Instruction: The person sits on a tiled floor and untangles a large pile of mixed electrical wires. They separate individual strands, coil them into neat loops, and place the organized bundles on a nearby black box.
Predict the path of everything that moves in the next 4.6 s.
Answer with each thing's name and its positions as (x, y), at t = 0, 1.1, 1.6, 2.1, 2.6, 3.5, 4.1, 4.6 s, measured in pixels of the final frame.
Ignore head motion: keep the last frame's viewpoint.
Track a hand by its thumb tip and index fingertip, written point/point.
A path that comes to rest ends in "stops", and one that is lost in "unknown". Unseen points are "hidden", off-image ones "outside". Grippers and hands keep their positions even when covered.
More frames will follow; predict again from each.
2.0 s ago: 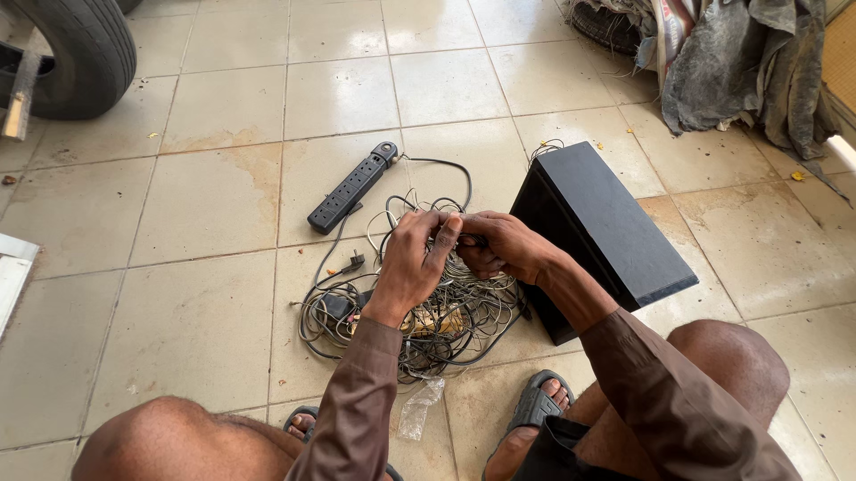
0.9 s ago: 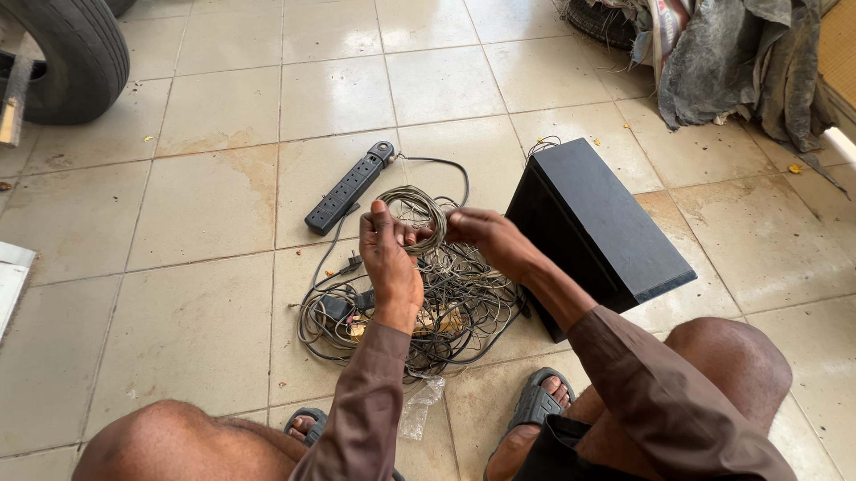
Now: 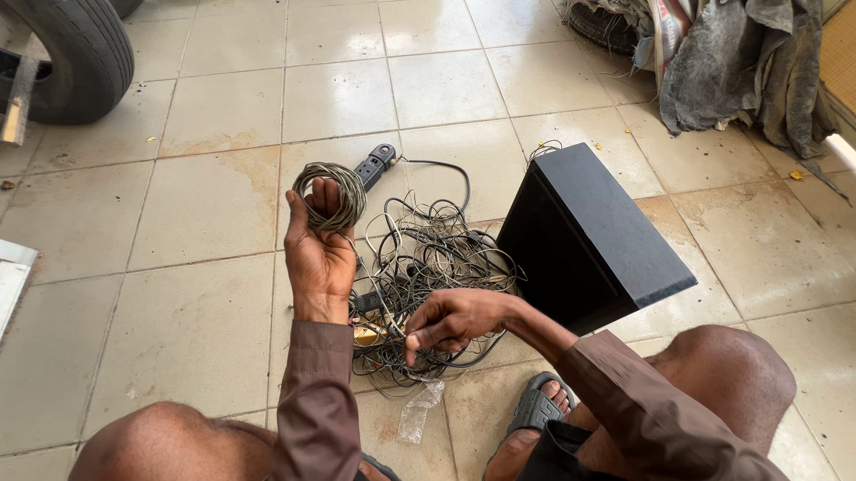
coil of thin grey-green wire: (329, 196) (434, 248) (437, 256) (419, 235) (447, 250) (455, 229) (454, 227) (445, 224)
left hand: (291, 201)/(312, 189) (454, 236)/(446, 242) (428, 243)/(445, 251) (385, 224)/(411, 218) (425, 232)/(435, 245) (446, 232)/(449, 242) (441, 215)/(437, 215) (427, 215)/(435, 227)
right hand: (412, 345)/(416, 363) (504, 190)/(489, 206) (440, 251)/(432, 263) (429, 290)/(428, 289) (453, 237)/(442, 238) (460, 211)/(456, 223) (475, 192)/(465, 214) (459, 200)/(453, 231)

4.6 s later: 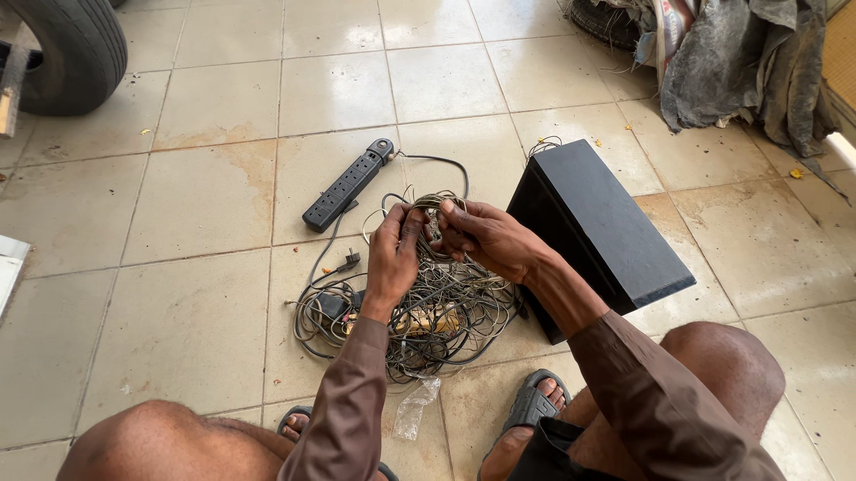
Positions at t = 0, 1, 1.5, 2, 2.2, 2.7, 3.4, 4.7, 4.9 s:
coil of thin grey-green wire: (439, 222) (600, 136) (513, 188) (425, 281) (441, 236) (528, 185) (610, 150) (484, 237) (539, 199)
left hand: (420, 213)/(428, 225) (419, 259)/(422, 260) (523, 347)/(520, 348) (308, 196)/(317, 201) (317, 202)/(318, 205) (382, 243)/(378, 243) (459, 276)/(458, 273) (412, 242)/(413, 255) (429, 269)/(432, 281)
right hand: (453, 198)/(447, 229) (642, 115)/(619, 127) (526, 167)/(499, 173) (422, 264)/(414, 302) (451, 218)/(432, 267) (567, 146)/(558, 179) (702, 146)/(631, 152) (498, 194)/(511, 236) (567, 150)/(562, 191)

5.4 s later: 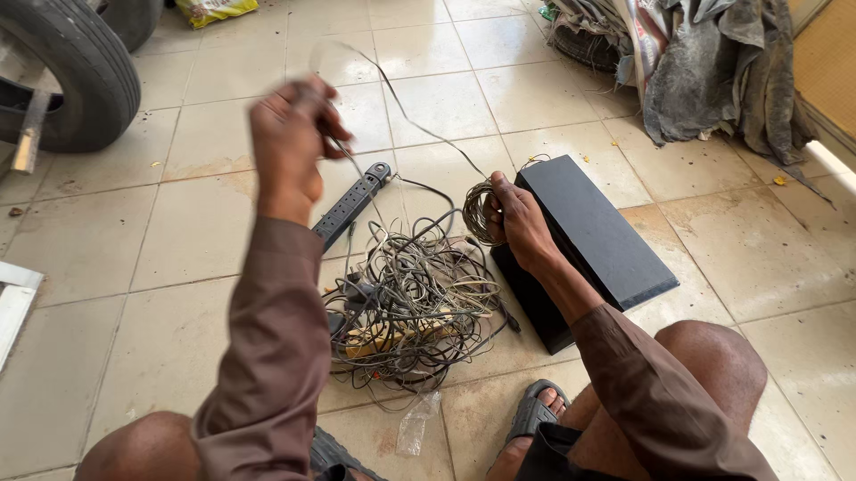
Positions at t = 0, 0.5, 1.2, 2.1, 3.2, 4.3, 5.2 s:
coil of thin grey-green wire: (486, 212) (491, 208) (449, 231) (521, 187) (507, 189) (505, 190) (448, 242)
tangled pile of mixed wires: (413, 305) (413, 298) (406, 302) (412, 304) (398, 301) (401, 311) (388, 298)
left hand: (317, 80)/(333, 95) (372, 154)/(384, 167) (360, 173)/(377, 177) (390, 151)/(392, 169) outside outside (412, 239)/(413, 236)
right hand: (498, 169)/(499, 205) (504, 162)/(504, 196) (460, 194)/(462, 223) (549, 159)/(538, 180) (538, 151)/(529, 179) (532, 147)/(522, 179) (448, 200)/(462, 232)

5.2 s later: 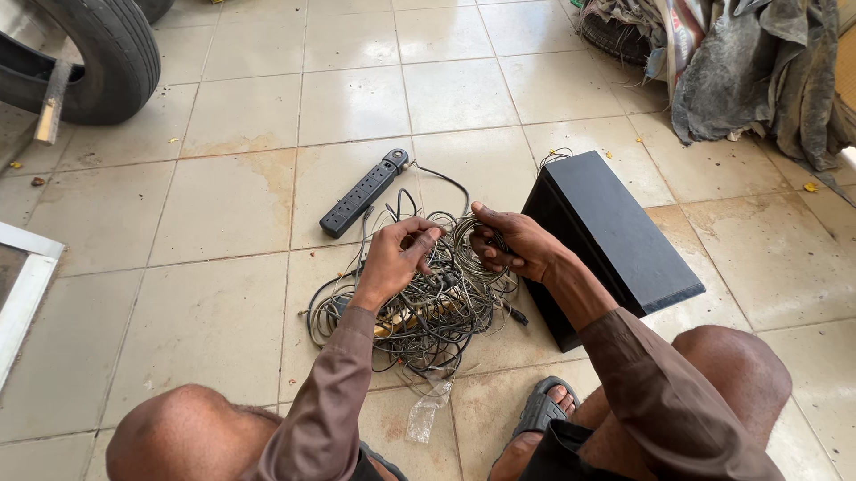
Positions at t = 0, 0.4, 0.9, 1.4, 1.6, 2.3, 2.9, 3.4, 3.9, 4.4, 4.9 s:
coil of thin grey-green wire: (479, 243) (503, 223) (582, 164) (490, 208) (446, 241) (461, 259) (499, 207) (565, 171) (557, 175) (460, 234) (439, 257)
left hand: (440, 238)/(441, 234) (408, 223)/(407, 225) (479, 269)/(480, 262) (487, 255)/(487, 250) (421, 209)/(419, 218) (403, 211)/(398, 216) (425, 227)/(417, 229) (474, 259)/(467, 255) (512, 291)/(500, 287) (484, 258)/(478, 258) (420, 221)/(411, 228)
right hand: (481, 200)/(494, 233) (525, 171)/(527, 208) (638, 146)/(602, 161) (509, 198)/(478, 213) (456, 231)/(449, 254) (464, 220)/(453, 266) (530, 173)/(521, 204) (626, 157)/(587, 170) (615, 161)/(557, 175) (485, 226)/(453, 248) (436, 272)/(433, 277)

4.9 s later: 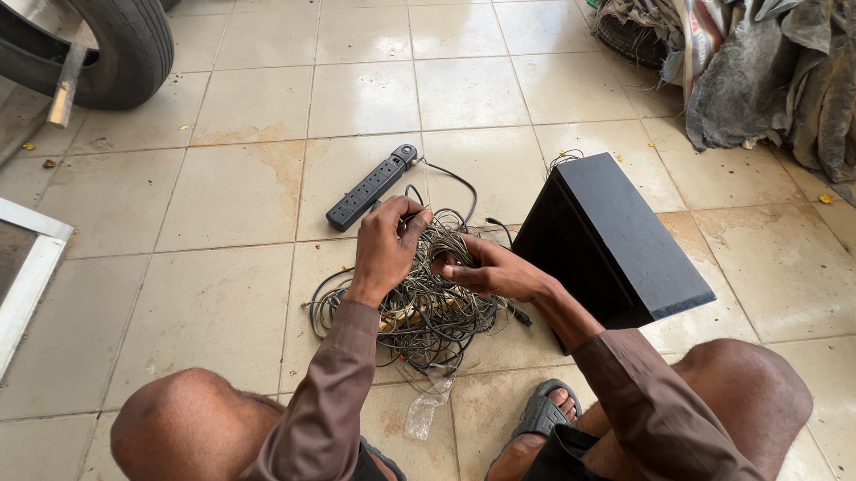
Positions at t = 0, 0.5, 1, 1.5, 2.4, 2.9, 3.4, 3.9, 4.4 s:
coil of thin grey-green wire: (448, 251) (473, 249) (512, 206) (583, 168) (471, 229) (439, 251) (446, 256) (468, 257) (461, 249)
left hand: (432, 214)/(421, 221) (431, 212)/(419, 224) (437, 220)/(428, 228) (472, 264)/(464, 263) (464, 231)/(463, 232) (411, 204)/(412, 217) (415, 217)/(407, 228) (464, 262)/(487, 222) (472, 256)/(464, 240)
right hand: (445, 265)/(441, 271) (480, 220)/(467, 254) (544, 174)/(533, 198) (691, 170)/(599, 166) (491, 231)/(473, 222) (450, 253)/(444, 254) (451, 252)/(442, 275) (472, 241)/(472, 274) (471, 229)/(470, 263)

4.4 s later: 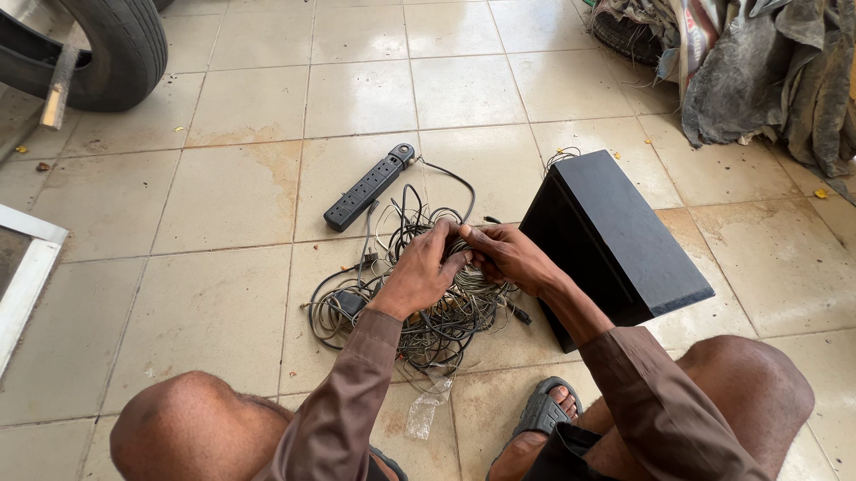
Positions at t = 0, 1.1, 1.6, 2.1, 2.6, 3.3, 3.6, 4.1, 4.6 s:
coil of thin grey-green wire: (457, 247) (456, 236) (458, 248) (459, 242) (352, 192) (452, 254) (463, 263) (443, 246) (431, 239)
left hand: (469, 255)/(461, 238) (449, 221)/(448, 243) (438, 218)/(469, 248) (429, 214)/(452, 234) (308, 183)/(331, 191) (438, 225)/(461, 255) (455, 239)/(461, 280) (426, 224)/(462, 230) (406, 219)/(441, 217)
right hand: (467, 227)/(468, 261) (485, 206)/(478, 236) (480, 218)/(485, 243) (474, 204)/(466, 234) (431, 321)/(435, 332) (538, 192)/(525, 209) (512, 208)/(482, 218) (448, 266)/(442, 261) (436, 291)/(442, 292)

